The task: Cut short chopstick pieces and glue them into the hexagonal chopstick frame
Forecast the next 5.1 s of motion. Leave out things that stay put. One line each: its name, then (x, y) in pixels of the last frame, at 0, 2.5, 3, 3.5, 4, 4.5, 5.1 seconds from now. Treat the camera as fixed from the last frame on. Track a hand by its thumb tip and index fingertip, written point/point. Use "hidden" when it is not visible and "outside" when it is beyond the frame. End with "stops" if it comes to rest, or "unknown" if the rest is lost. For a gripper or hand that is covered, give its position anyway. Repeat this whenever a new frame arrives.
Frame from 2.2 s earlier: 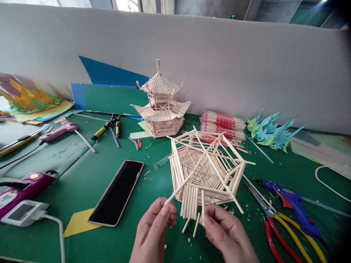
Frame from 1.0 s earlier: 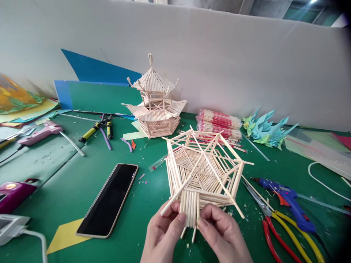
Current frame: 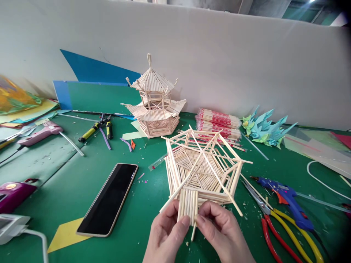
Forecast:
right hand: (196, 214)/(198, 227) (196, 213)/(197, 225) (196, 211)/(194, 225) (218, 241)/(222, 227) (209, 221)/(209, 180) (210, 220)/(208, 180) (236, 241)/(235, 225)

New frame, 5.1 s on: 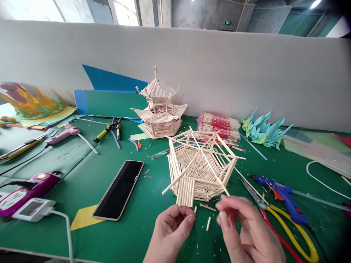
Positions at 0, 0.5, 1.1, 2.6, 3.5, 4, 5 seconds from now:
short chopstick piece: hidden (185, 217) (185, 217) (185, 217) (183, 213) (207, 249) (211, 252)
left hand: (199, 215)/(196, 217) (178, 204)/(178, 216) (180, 197)/(179, 206) (161, 242)/(161, 235) (175, 220)/(180, 223) (217, 262)/(207, 256) (215, 242)/(210, 248)
right hand: (222, 214)/(220, 200) (192, 201)/(191, 217) (190, 200)/(190, 215) (225, 225)/(228, 242) (227, 226)/(229, 243) unknown

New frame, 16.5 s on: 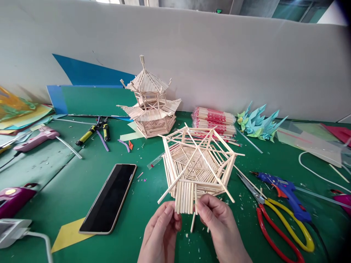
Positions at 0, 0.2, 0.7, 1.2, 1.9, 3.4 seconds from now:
left hand: (170, 203)/(179, 208) (173, 203)/(180, 211) (174, 202)/(179, 212) (175, 202)/(179, 208) (174, 202)/(179, 210) (177, 206)/(180, 216)
right hand: (196, 201)/(199, 219) (196, 200)/(198, 217) (195, 200)/(195, 216) (195, 200)/(196, 216) (194, 203)/(195, 216) (192, 211)/(193, 223)

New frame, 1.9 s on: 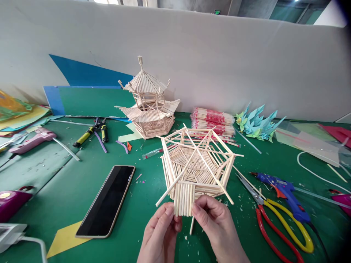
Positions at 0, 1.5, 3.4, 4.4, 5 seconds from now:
hexagonal chopstick frame: (196, 166) (195, 167) (201, 171) stops
short chopstick piece: (192, 225) (192, 225) outside (207, 246) (220, 227)
short chopstick piece: (224, 212) (224, 212) (224, 212) (224, 212) (229, 220)
left hand: (172, 205)/(178, 213) (176, 209)/(178, 219) outside (210, 233)/(211, 250) (222, 218)/(223, 231)
right hand: (192, 205)/(193, 219) (191, 214)/(191, 226) (302, 217)/(310, 205) (226, 213)/(221, 205) (234, 215)/(234, 218)

